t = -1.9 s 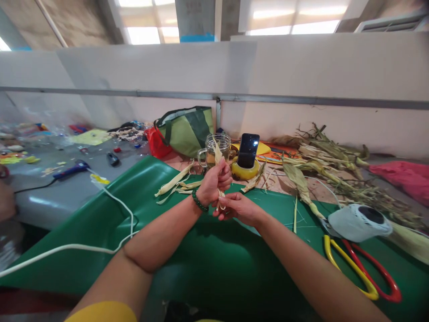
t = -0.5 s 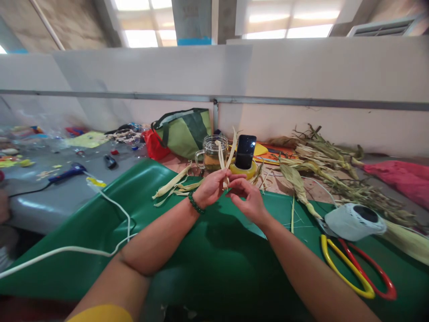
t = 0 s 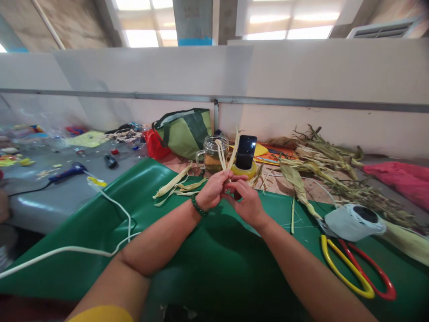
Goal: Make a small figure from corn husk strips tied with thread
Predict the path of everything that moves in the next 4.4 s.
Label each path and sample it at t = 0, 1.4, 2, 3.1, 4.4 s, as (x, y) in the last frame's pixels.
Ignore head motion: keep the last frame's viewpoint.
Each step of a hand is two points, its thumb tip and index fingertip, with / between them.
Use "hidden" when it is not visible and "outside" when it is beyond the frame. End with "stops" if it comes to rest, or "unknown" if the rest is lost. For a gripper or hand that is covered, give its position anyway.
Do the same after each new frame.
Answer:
bundle of pale corn husk strips: (227, 165) (227, 165) (237, 165) (248, 185) (216, 206)
left hand: (235, 170)/(230, 179) (235, 168)/(231, 177) (240, 176)/(236, 188) (242, 198)/(227, 201) (246, 191)/(236, 192)
right hand: (224, 192)/(224, 190) (228, 184)/(229, 196) (231, 192)/(239, 197) (269, 167)/(271, 176) (239, 191)/(236, 182)

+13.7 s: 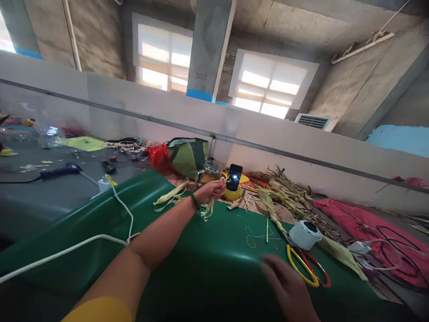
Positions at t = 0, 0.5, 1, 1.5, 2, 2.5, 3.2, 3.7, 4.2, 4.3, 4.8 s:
bundle of pale corn husk strips: (212, 201) (209, 209) (213, 207) (223, 208) (216, 207) (222, 204) (224, 212) (227, 215) (231, 214) (230, 211) (227, 210)
piece of thin white thread: (253, 237) (253, 237) (253, 237) (253, 237) (253, 237) (253, 237) (253, 237) (257, 225) (257, 220) (257, 213) (255, 219)
left hand: (225, 182)/(222, 189) (229, 190)/(223, 195) (234, 193)/(229, 196) (239, 191)/(233, 194) (235, 193)/(231, 196) (238, 189)/(234, 194) (240, 195)/(237, 198) (245, 199)/(242, 203) (250, 199)/(245, 203) (249, 198)/(242, 201) (242, 194)/(239, 198)
right hand: (258, 246)/(252, 241) (227, 187)/(225, 192) (236, 184)/(235, 189) (236, 189)/(234, 191) (233, 189)/(235, 193) (250, 182)/(252, 187) (249, 220)/(251, 222) (251, 214)/(256, 219) (252, 202)/(254, 201) (258, 199)/(261, 198) (255, 206)/(254, 206)

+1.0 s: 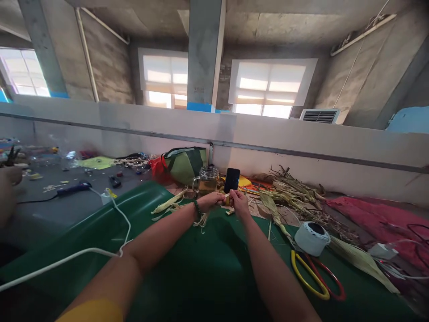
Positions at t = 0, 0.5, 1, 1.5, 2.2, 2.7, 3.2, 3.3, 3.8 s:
bundle of pale corn husk strips: (208, 213) (218, 213) (212, 212) (216, 210) (220, 217) (222, 220) (225, 218) (224, 216) (222, 215)
piece of thin white thread: (251, 242) (251, 242) (251, 242) (251, 242) (251, 242) (252, 229) (247, 223) (248, 216) (244, 222)
left hand: (228, 197)/(223, 200) (234, 195)/(227, 198) (230, 197)/(227, 200) (233, 193)/(228, 198) (236, 199)/(233, 202) (240, 202)/(237, 206) (244, 202)/(238, 206) (242, 201)/(236, 204) (237, 198)/(234, 202)
right hand: (229, 188)/(231, 193) (229, 193)/(229, 195) (227, 193)/(230, 198) (245, 185)/(248, 190) (248, 225)/(250, 227) (248, 218)/(254, 223) (245, 205)/(247, 204) (251, 201)/(254, 200) (247, 209)/(247, 209)

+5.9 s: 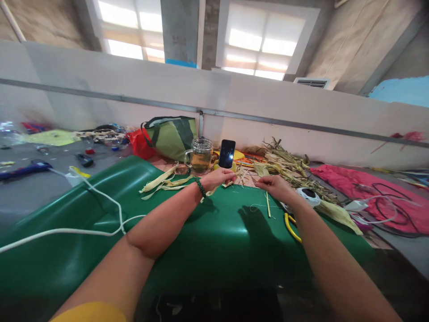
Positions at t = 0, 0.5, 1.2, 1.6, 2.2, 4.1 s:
bundle of pale corn husk strips: (219, 185) (223, 184) (226, 185) (217, 185) (227, 181) (224, 180)
piece of thin white thread: (253, 199) (246, 198) (250, 201) (241, 196) (250, 203) (236, 182)
left hand: (239, 175)/(232, 181) (244, 180)/(234, 186) (236, 184)/(232, 189) (242, 174)/(234, 180) (233, 178)/(232, 185) (231, 172)/(231, 179)
right hand: (256, 183)/(258, 184) (237, 175)/(240, 178) (242, 180)/(241, 184) (239, 180)/(241, 186) (245, 181)/(240, 171) (239, 186)/(237, 191)

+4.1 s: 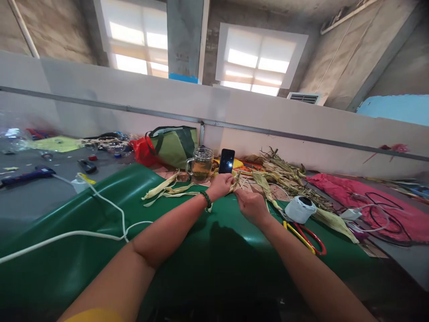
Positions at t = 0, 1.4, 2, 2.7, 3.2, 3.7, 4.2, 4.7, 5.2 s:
bundle of pale corn husk strips: (225, 188) (219, 196) (219, 196) (215, 192) (230, 200) (236, 203) stops
piece of thin white thread: (237, 190) (246, 187) (242, 189) hidden hidden hidden hidden hidden hidden
left hand: (232, 180)/(231, 187) (238, 187)/(234, 192) (240, 185)/(234, 192) (231, 171)/(229, 178) (240, 183)/(238, 186) (241, 184)/(238, 188) (240, 182)/(234, 190) (239, 187)/(233, 191) (237, 182)/(231, 185)
right hand: (239, 193)/(237, 198) (240, 186)/(239, 194) (240, 187)/(240, 195) (232, 177)/(230, 179) (237, 177)/(239, 182) (236, 178)/(239, 183) (238, 177)/(238, 182) (232, 180)/(235, 186) (235, 180)/(239, 186)

